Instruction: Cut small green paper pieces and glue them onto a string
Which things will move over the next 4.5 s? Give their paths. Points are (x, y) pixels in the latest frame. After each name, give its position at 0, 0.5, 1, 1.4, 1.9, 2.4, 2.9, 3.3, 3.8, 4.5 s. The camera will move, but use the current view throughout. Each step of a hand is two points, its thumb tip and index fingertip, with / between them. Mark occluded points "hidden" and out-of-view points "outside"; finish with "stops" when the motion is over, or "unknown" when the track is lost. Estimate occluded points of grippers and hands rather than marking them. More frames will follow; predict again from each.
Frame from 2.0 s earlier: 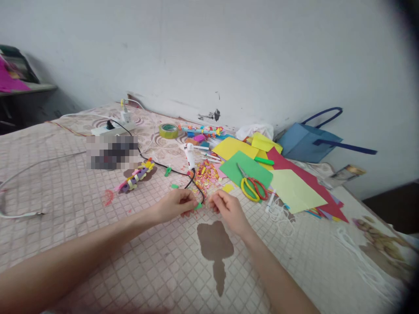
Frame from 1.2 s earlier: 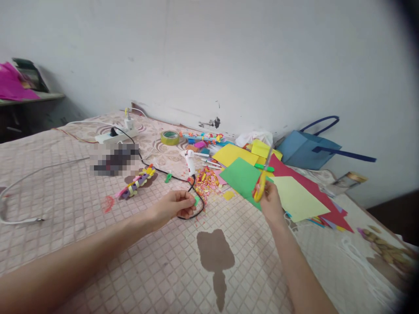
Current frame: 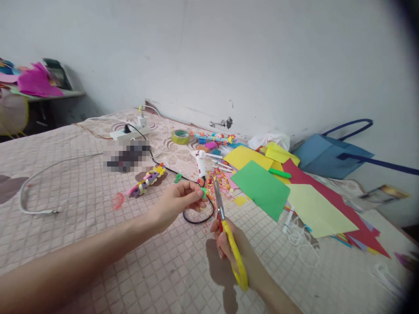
small green paper piece: (204, 193) (208, 176) (205, 184) stops
left hand: (206, 193)/(200, 196) (210, 178)/(206, 182) (207, 184)/(203, 187) stops
right hand: (218, 231)/(213, 234) (218, 225)/(219, 236) (214, 229)/(220, 241) (214, 230)/(222, 243) (213, 231)/(223, 242) (214, 231)/(222, 242) (215, 232)/(222, 243) (215, 233)/(222, 244) stops

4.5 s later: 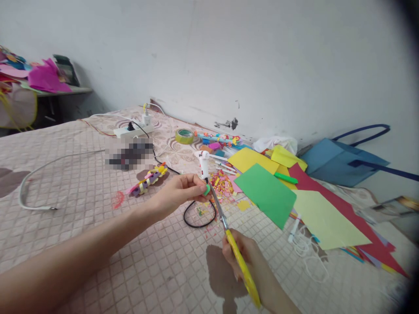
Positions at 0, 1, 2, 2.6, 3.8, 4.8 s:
yellow and red scissors: (228, 233) (246, 222) (245, 224) (244, 226) (225, 233) (225, 232)
small green paper piece: (208, 189) (220, 239) (220, 234) (217, 212) (208, 190) (208, 190)
left hand: (209, 189)/(204, 192) (224, 236)/(219, 239) (221, 238)/(221, 231) (221, 212)/(213, 216) (209, 190)/(204, 195) (210, 191)/(204, 196)
right hand: (217, 241)/(226, 254) (224, 234)/(228, 229) (223, 232)/(226, 231) (230, 227)/(226, 234) (215, 241)/(221, 252) (215, 241)/(223, 253)

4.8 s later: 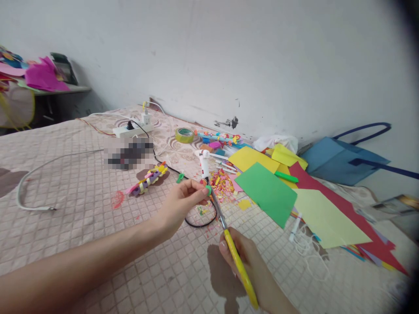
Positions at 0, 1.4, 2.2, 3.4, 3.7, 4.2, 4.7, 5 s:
yellow and red scissors: (227, 232) (228, 233) (244, 226) (251, 221) (249, 223) (238, 227) (248, 223) (254, 222)
small green paper piece: (209, 189) (209, 189) (216, 218) (224, 229) (225, 232) (216, 209) (221, 232) (226, 229)
left hand: (211, 190)/(205, 195) (210, 189)/(205, 192) (222, 216)/(212, 217) (229, 233)/(220, 234) (228, 233)/(220, 234) (220, 208)/(212, 212) (225, 222)/(217, 233) (223, 220)/(219, 226)
right hand: (216, 240)/(225, 253) (219, 242)/(227, 253) (231, 232)/(228, 238) (230, 229)/(232, 227) (227, 229)/(230, 229) (225, 234)/(226, 237) (227, 234)/(230, 231) (230, 232)/(234, 231)

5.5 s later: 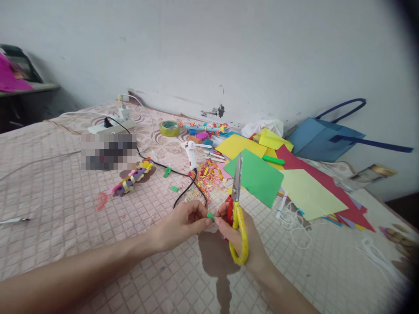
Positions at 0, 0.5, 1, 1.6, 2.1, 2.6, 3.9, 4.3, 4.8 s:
yellow and red scissors: (236, 208) (225, 212) (218, 218) stops
small green paper piece: (211, 216) (199, 191) (196, 182) stops
left hand: (214, 220)/(207, 222) (200, 191)/(195, 196) (196, 183)/(192, 188) stops
right hand: (215, 219)/(219, 217) (217, 216)/(216, 225) (207, 231)/(214, 234) (204, 229)/(216, 237) (206, 229)/(214, 237) (207, 228)/(214, 235) (209, 227)/(218, 236) stops

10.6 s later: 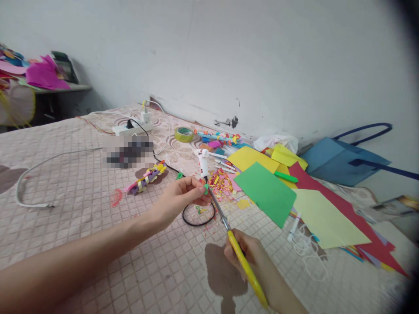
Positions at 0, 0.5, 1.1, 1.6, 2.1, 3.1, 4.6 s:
yellow and red scissors: (230, 234) (231, 235) (234, 231) (238, 224) (238, 224) (249, 216) (241, 224)
small green paper piece: (206, 189) (207, 191) (202, 190) (180, 199) stops
small green paper piece: hidden hidden hidden (184, 194) (184, 194) (219, 225) (215, 235)
left hand: (208, 189)/(203, 193) (209, 191)/(204, 196) (203, 188)/(199, 191) (176, 191)/(173, 194) (182, 190)/(182, 193) (224, 224)/(215, 220) (221, 223)/(214, 229)
right hand: (221, 246)/(234, 256) (220, 245)/(233, 255) (225, 241)/(236, 251) (228, 232)/(237, 242) (228, 233)/(238, 243) (226, 227)/(229, 222) (221, 238)/(223, 232)

